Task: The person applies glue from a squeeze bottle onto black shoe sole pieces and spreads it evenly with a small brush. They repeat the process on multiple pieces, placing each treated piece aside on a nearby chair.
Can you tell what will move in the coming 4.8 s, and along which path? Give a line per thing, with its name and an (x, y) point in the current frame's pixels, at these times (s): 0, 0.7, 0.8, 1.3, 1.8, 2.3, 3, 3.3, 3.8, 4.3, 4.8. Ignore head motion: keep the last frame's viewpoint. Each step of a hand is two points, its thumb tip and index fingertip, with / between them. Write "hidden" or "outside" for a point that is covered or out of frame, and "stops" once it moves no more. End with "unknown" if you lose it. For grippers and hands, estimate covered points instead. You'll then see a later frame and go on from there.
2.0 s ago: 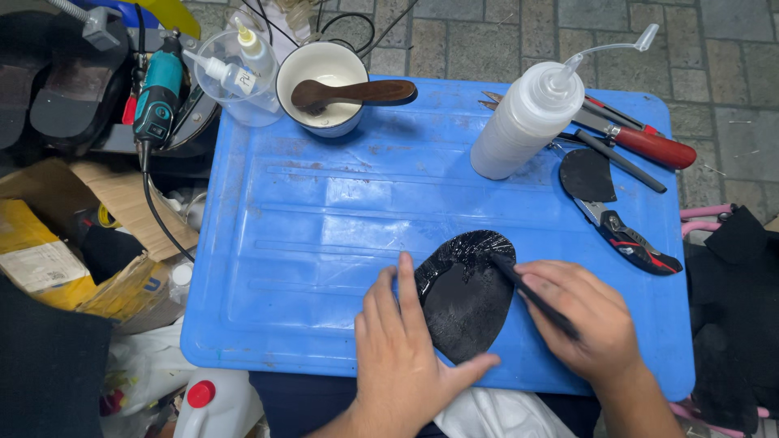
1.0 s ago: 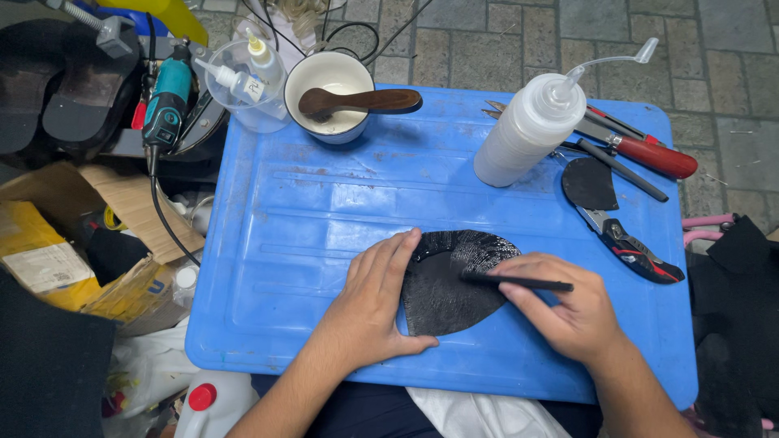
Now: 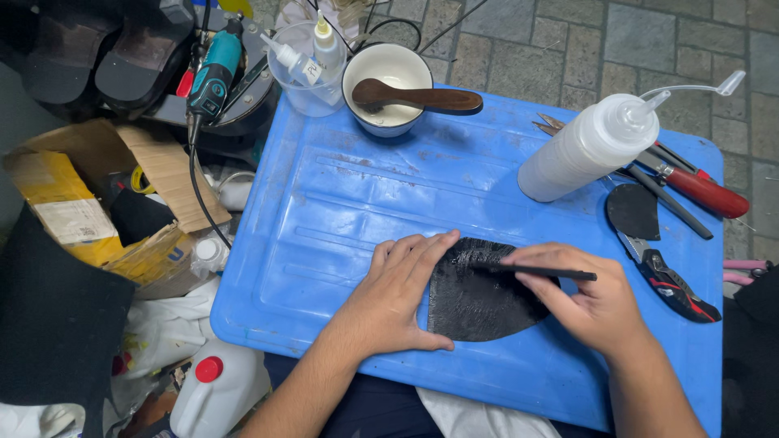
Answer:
small black glue brush: (533, 270) (527, 283) (532, 265) (501, 292) (490, 294) (484, 259) (502, 262) (509, 254) (520, 286) (585, 281) (541, 274)
left hand: (448, 357)/(452, 234) (451, 362)/(445, 229) (458, 355)/(432, 223) (459, 295)/(397, 213) (464, 313)/(405, 219) (463, 312)/(405, 219) (465, 311)/(404, 219) (463, 311)/(405, 219) (465, 311)/(415, 217) (467, 310)/(419, 220) (469, 310)/(424, 222)
right hand: (516, 279)/(510, 266) (519, 295)/(512, 279) (525, 276)/(522, 258) (507, 303)/(488, 285) (492, 303)/(481, 286) (486, 273)/(479, 254) (510, 277)/(498, 255) (511, 265)/(509, 245) (519, 297)/(512, 273) (572, 288)/(577, 271) (539, 280)/(549, 270)

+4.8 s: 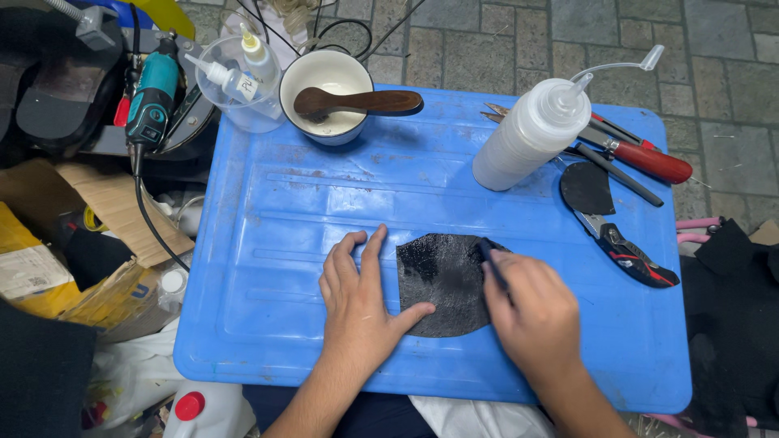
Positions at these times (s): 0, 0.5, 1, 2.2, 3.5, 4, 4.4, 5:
small black glue brush: (493, 266) (506, 272) (557, 259) (479, 267) (502, 303) (514, 311) (502, 309) (457, 255)
left hand: (433, 311)/(376, 230) (441, 322)/(393, 257) (463, 351)/(392, 308) (471, 338)/(396, 260) (470, 341)/(395, 258) (431, 326)/(370, 250) (468, 360)/(380, 279) (409, 296)/(349, 247)
right hand: (492, 272)/(499, 261) (492, 276)/(487, 262) (542, 263)/(543, 251) (477, 276)/(471, 259) (494, 308)/(491, 295) (503, 316)/(495, 296) (500, 315)/(487, 304) (454, 266)/(447, 241)

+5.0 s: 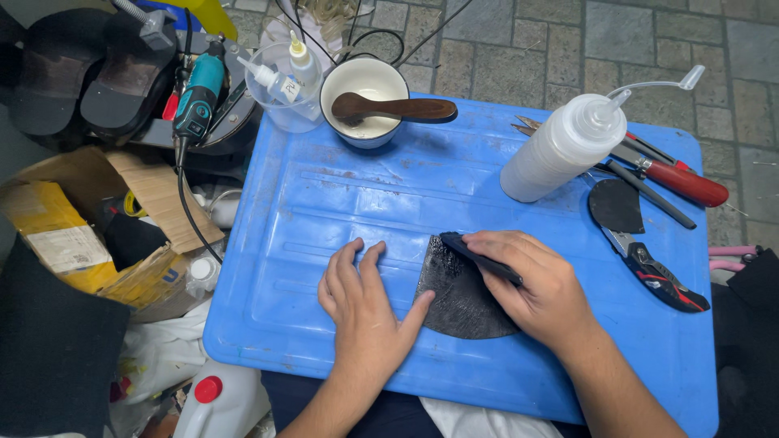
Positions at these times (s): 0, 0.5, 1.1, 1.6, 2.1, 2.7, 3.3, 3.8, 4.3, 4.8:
large black shoe sole piece: (466, 290) (465, 288) (468, 290) (472, 289) (477, 284) stops
small black glue brush: (483, 259) (485, 279) (502, 291) (620, 268) (549, 231) (606, 253) (628, 258) (640, 260) (626, 260) (593, 275)
large translucent squeeze bottle: (562, 147) (562, 147) (562, 147) (562, 147) (561, 150) (605, 205) (581, 231) (599, 224) (584, 230) (597, 224)
left hand: (431, 297)/(375, 244) (430, 295)/(374, 246) (430, 298)/(373, 247) (461, 351)/(400, 271) (437, 299)/(425, 262) (443, 314)/(443, 272) (400, 271)/(403, 254) (397, 272)/(393, 247) (398, 272)/(395, 248) (402, 275)/(404, 259)
right hand: (479, 270)/(474, 245) (484, 293)/(472, 266) (507, 302)/(489, 283) (631, 278)/(626, 257) (616, 178)/(515, 165) (626, 218)/(580, 197) (565, 250)/(575, 225) (574, 239)/(608, 199) (560, 243)/(581, 221) (649, 216)/(601, 208)

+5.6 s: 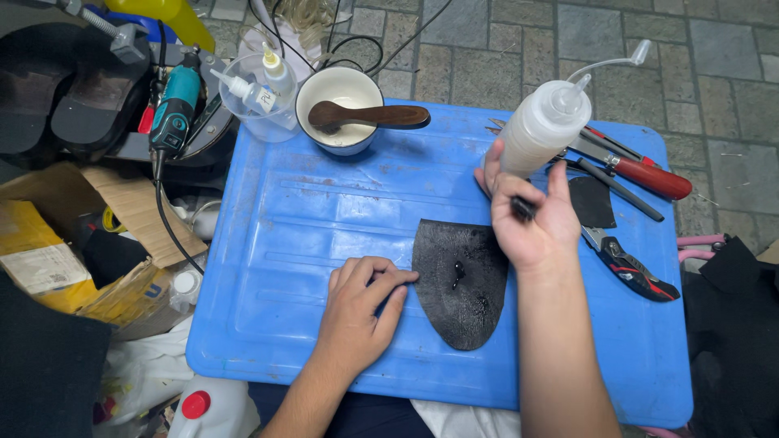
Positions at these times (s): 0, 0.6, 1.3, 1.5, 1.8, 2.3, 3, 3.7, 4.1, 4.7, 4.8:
large black shoe sole piece: (460, 281) (458, 282) (458, 283) (458, 284) (457, 283) (458, 283) (456, 284) (455, 261) stops
small black glue brush: (522, 209) (543, 249) (486, 315) (490, 276) (486, 281) (498, 270) (487, 292) (536, 270) (522, 252) (501, 274) (503, 295)
left hand: (403, 291)/(412, 275) (425, 306)/(434, 273) (423, 303)/(434, 271) (422, 303)/(435, 271) (422, 303)/(434, 271) (423, 304)/(433, 271) (420, 305)/(421, 256) (413, 336)/(385, 210) (423, 323)/(446, 202) (438, 265)/(422, 191) (432, 275)/(422, 208)
right hand: (564, 153)/(478, 163) (546, 246)/(544, 231) (488, 325)/(478, 300) (486, 290)/(484, 272) (483, 293)/(480, 271) (497, 279)/(497, 258) (479, 300)/(481, 282) (523, 279)/(520, 262) (516, 267)/(515, 249) (498, 285)/(501, 267) (497, 303)/(501, 287)

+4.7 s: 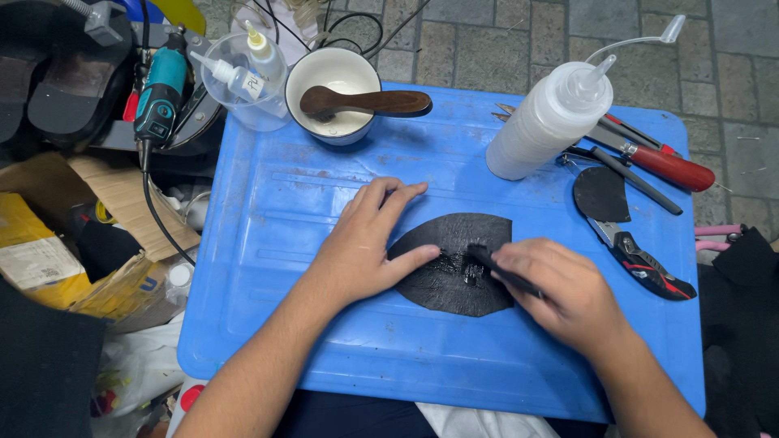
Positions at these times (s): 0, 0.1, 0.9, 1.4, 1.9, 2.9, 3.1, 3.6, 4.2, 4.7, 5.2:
large black shoe sole piece: (455, 264) (454, 263) (452, 261) (455, 265) (455, 267) (451, 265) (451, 264) (451, 268) (454, 277) stops
small black glue brush: (504, 271) (506, 293) (506, 270) (509, 278) (492, 284) (467, 261) (466, 270) (480, 284) (510, 297) (502, 260) (549, 230)
left hand: (438, 262)/(422, 184) (432, 272)/(422, 202) (442, 288)/(423, 199) (442, 290)/(421, 197) (426, 292)/(416, 194) (415, 288)/(415, 194) stops
right hand: (501, 282)/(505, 265) (499, 301)/(504, 285) (503, 286)/(503, 269) (502, 290)/(504, 276) (485, 298)/(487, 282) (469, 273)/(466, 254) (460, 278)/(460, 263) (479, 297)/(474, 282) (509, 313)/(506, 299) (495, 273)/(496, 256) (541, 244)/(550, 230)

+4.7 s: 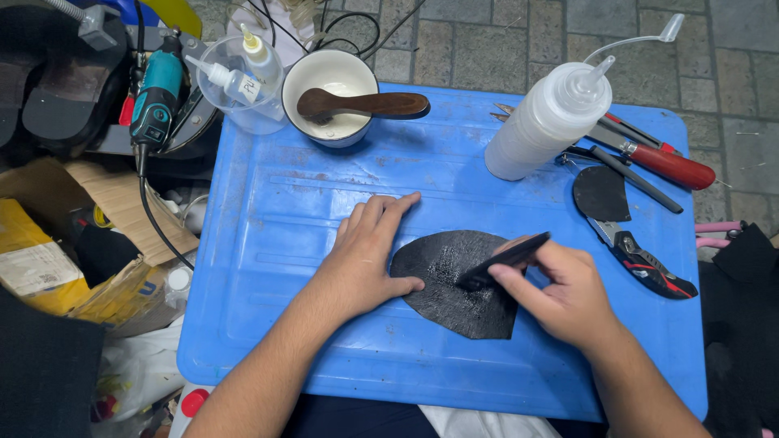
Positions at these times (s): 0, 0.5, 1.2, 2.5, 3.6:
large black shoe sole piece: (456, 282) (457, 277) (459, 276) (456, 281) outside
small black glue brush: (504, 259) (552, 229) (477, 344) (554, 284) hidden
left hand: (418, 293)/(415, 195) (417, 291)/(414, 196) (416, 293)/(416, 198) (370, 204)/(365, 213) (748, 277)/(748, 264)
right hand: (497, 272)/(498, 255) (543, 242)/(553, 228) (494, 353)/(483, 332) (528, 299)/(534, 261) (728, 371)/outside

